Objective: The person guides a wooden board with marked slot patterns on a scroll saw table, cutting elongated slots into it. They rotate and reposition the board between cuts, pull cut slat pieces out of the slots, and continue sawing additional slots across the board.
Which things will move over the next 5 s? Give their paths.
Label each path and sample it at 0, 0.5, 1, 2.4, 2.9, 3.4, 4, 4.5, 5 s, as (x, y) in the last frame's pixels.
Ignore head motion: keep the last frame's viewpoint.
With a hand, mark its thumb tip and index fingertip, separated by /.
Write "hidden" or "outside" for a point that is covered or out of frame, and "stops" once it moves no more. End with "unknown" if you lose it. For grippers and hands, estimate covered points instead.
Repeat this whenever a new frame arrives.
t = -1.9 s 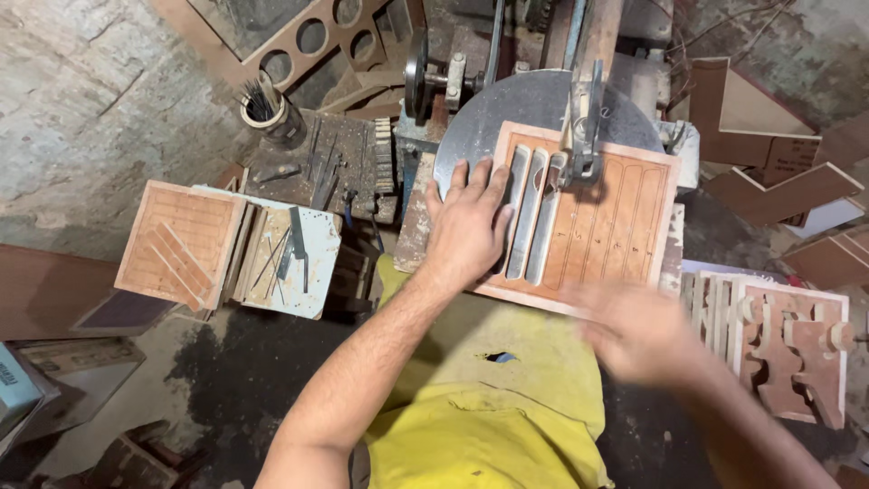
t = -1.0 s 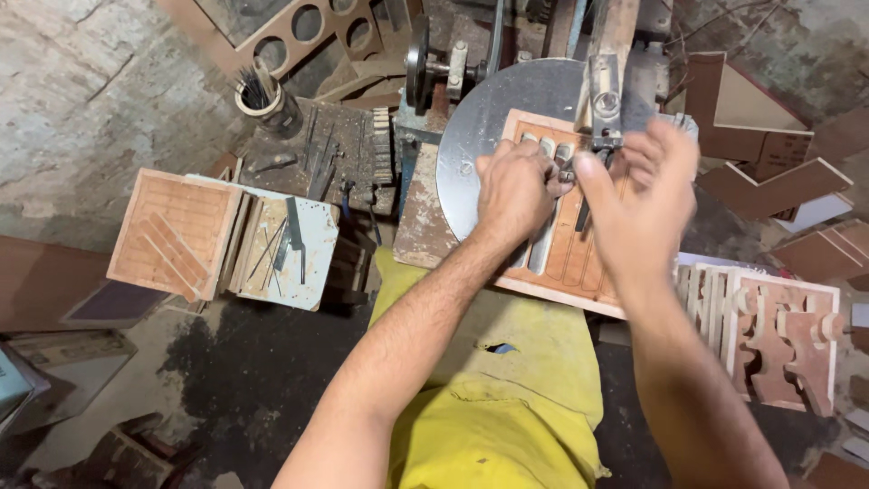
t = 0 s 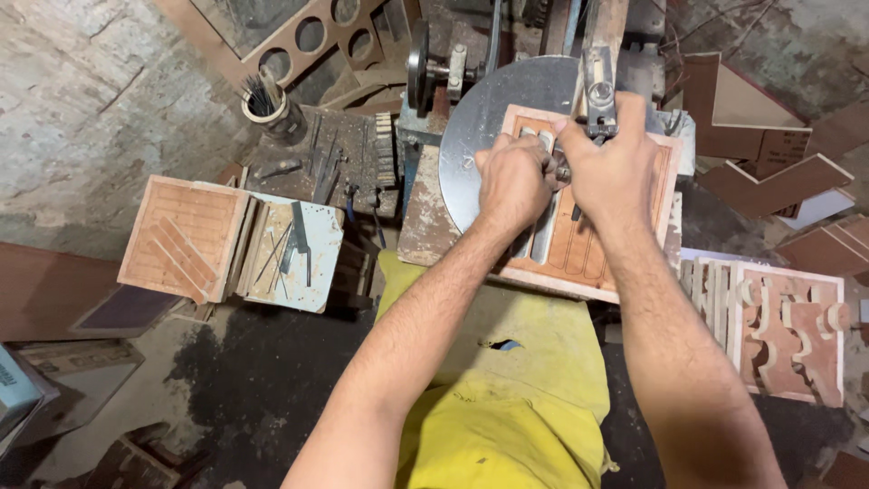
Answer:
square wooden board with cut slots: (581, 205) (581, 205) (592, 198) (569, 177) (565, 180) (563, 183) (563, 185) (594, 181) (609, 180)
metal saw blade clamp lever: (577, 209) (611, 160) (609, 74) (609, 74) (609, 74) (609, 74) (609, 74) (644, 169) (643, 182)
left hand: (561, 181)/(549, 174) (578, 177)/(566, 177) (522, 182)/(515, 156) (505, 171)/(555, 177) (505, 171)/(551, 181) (489, 243)/(543, 244) (543, 230)/(534, 208) (602, 170)/(603, 130) (621, 173)/(618, 144)
right hand: (563, 124)/(596, 111) (647, 121)/(639, 114) (696, 179)/(715, 156) (643, 219)/(629, 229) (634, 223)/(619, 230) (627, 216)/(619, 218) (642, 144)/(647, 138) (640, 175)/(640, 161) (627, 75)/(691, 34)

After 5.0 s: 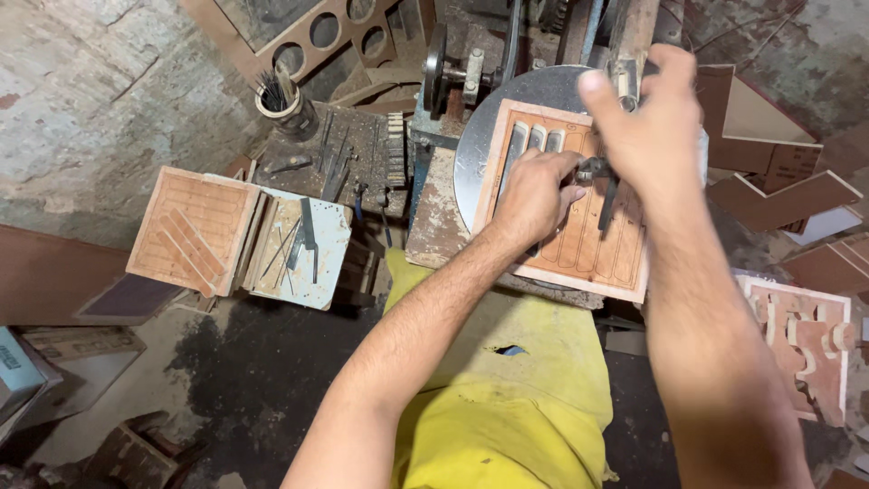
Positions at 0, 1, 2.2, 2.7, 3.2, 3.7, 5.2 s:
square wooden board with cut slots: (574, 200) (585, 190) (574, 180) (566, 187) (573, 186) (581, 182) (608, 171)
metal saw blade clamp lever: (608, 204) (617, 196) (638, 86) stops
left hand: (586, 193)/(583, 161) (568, 211)/(586, 150) (557, 193)/(565, 143) (555, 196)/(561, 151) (557, 196)/(564, 152) (566, 195)/(571, 148) (594, 186)/(597, 138)
right hand: (586, 86)/(658, 41) (574, 198)/(640, 175) (640, 201)/(661, 192) (647, 194)/(653, 198) (582, 276)/(644, 211) (575, 285)/(645, 204) (598, 282)/(674, 195)

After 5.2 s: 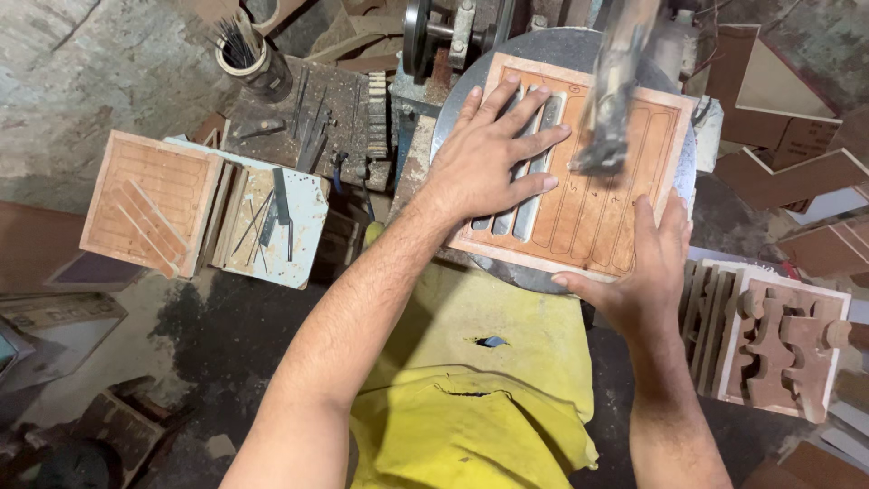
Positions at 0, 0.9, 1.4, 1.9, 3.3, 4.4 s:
square wooden board with cut slots: (573, 170) (573, 157) (580, 148) (580, 143) (590, 122) (598, 102)
left hand: (557, 187)/(564, 131) (556, 172)/(565, 117) (564, 164)/(574, 109) (563, 161)/(575, 105) (573, 143)/(584, 85) (583, 124)/(595, 63)
right hand: (557, 287)/(642, 200) (558, 270)/(641, 188) (564, 261)/(648, 179) (564, 257)/(650, 171) (572, 239)/(662, 148) (583, 221)/(667, 125)

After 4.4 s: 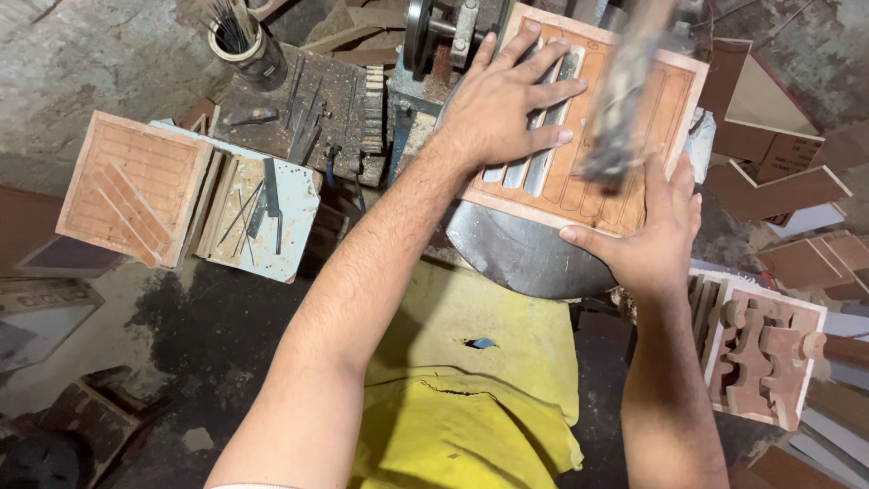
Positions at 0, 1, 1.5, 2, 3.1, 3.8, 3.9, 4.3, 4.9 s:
square wooden board with cut slots: (584, 124) (591, 107) (593, 99) (586, 99) (530, 107) (500, 139) (497, 143) (490, 149) (492, 149)
left hand: (568, 145)/(582, 85) (571, 125)/(585, 66) (572, 117)/(585, 59) (567, 112)/(577, 55) (518, 128)/(498, 77) (560, 142)/(583, 98) (556, 148)/(574, 110) (554, 141)/(571, 102) (548, 141)/(564, 98)
right hand: (564, 239)/(650, 150) (567, 219)/(658, 137) (569, 214)/(648, 141) (563, 207)/(603, 174) (532, 207)/(588, 156) (556, 210)/(573, 151) (557, 206)/(574, 139) (561, 221)/(574, 183) (553, 239)/(578, 192)

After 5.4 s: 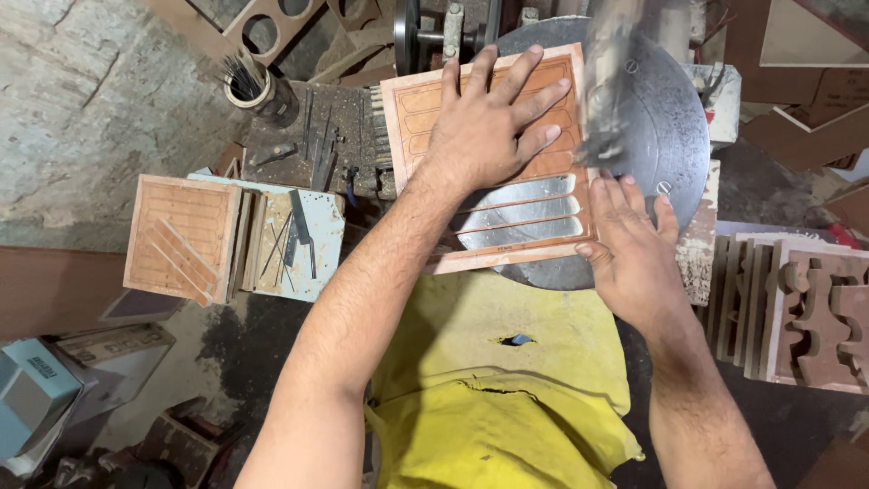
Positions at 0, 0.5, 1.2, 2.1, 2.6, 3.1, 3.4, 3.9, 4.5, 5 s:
square wooden board with cut slots: (492, 159) (490, 161) (492, 183) (521, 226) (530, 233) (538, 230) (541, 230) (538, 227) (537, 222) (532, 222)
left hand: (555, 133)/(562, 85) (549, 131)/(556, 82) (528, 142)/(525, 94) (503, 180)/(486, 123) (510, 193)/(495, 136) (546, 195)/(538, 134) (549, 193)/(542, 134) (542, 191)/(539, 135) (537, 187)/(534, 134) (533, 186)/(529, 137)
right hand: (580, 240)/(599, 183) (587, 237)/(599, 180) (612, 220)/(600, 171) (632, 186)/(608, 157) (636, 166)/(617, 152) (650, 164)/(632, 138) (649, 185)/(658, 145) (621, 215)/(650, 165) (621, 215)/(646, 165) (615, 213)/(639, 163)

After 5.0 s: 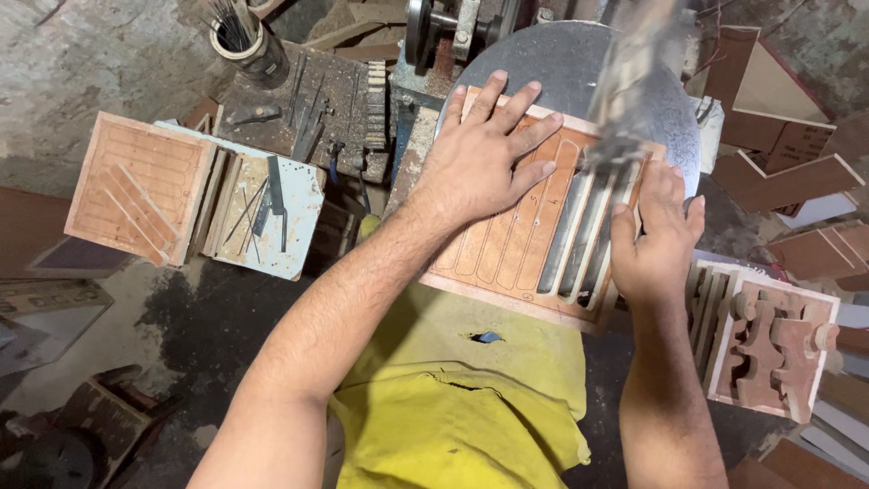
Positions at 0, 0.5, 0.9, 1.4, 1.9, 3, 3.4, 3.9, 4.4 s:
square wooden board with cut slots: (539, 209) (538, 205) (539, 200) (544, 195) (547, 190) (558, 178) (562, 173) (566, 170) (568, 164)
left hand: (549, 170)/(552, 119) (545, 162)/(550, 113) (547, 158)/(551, 111) (553, 150)/(556, 103) (555, 146)/(558, 99) (563, 132)/(566, 88) (566, 125)/(571, 82) (567, 119)/(572, 77) (569, 112)/(573, 72)
right hand: (622, 211)/(654, 163) (620, 205)/(642, 164) (619, 200)/(642, 161) (627, 195)/(657, 145) (630, 191)/(652, 148) (638, 181)/(656, 143) (641, 175)/(661, 137) (645, 171)/(660, 133) (646, 166)/(654, 130)

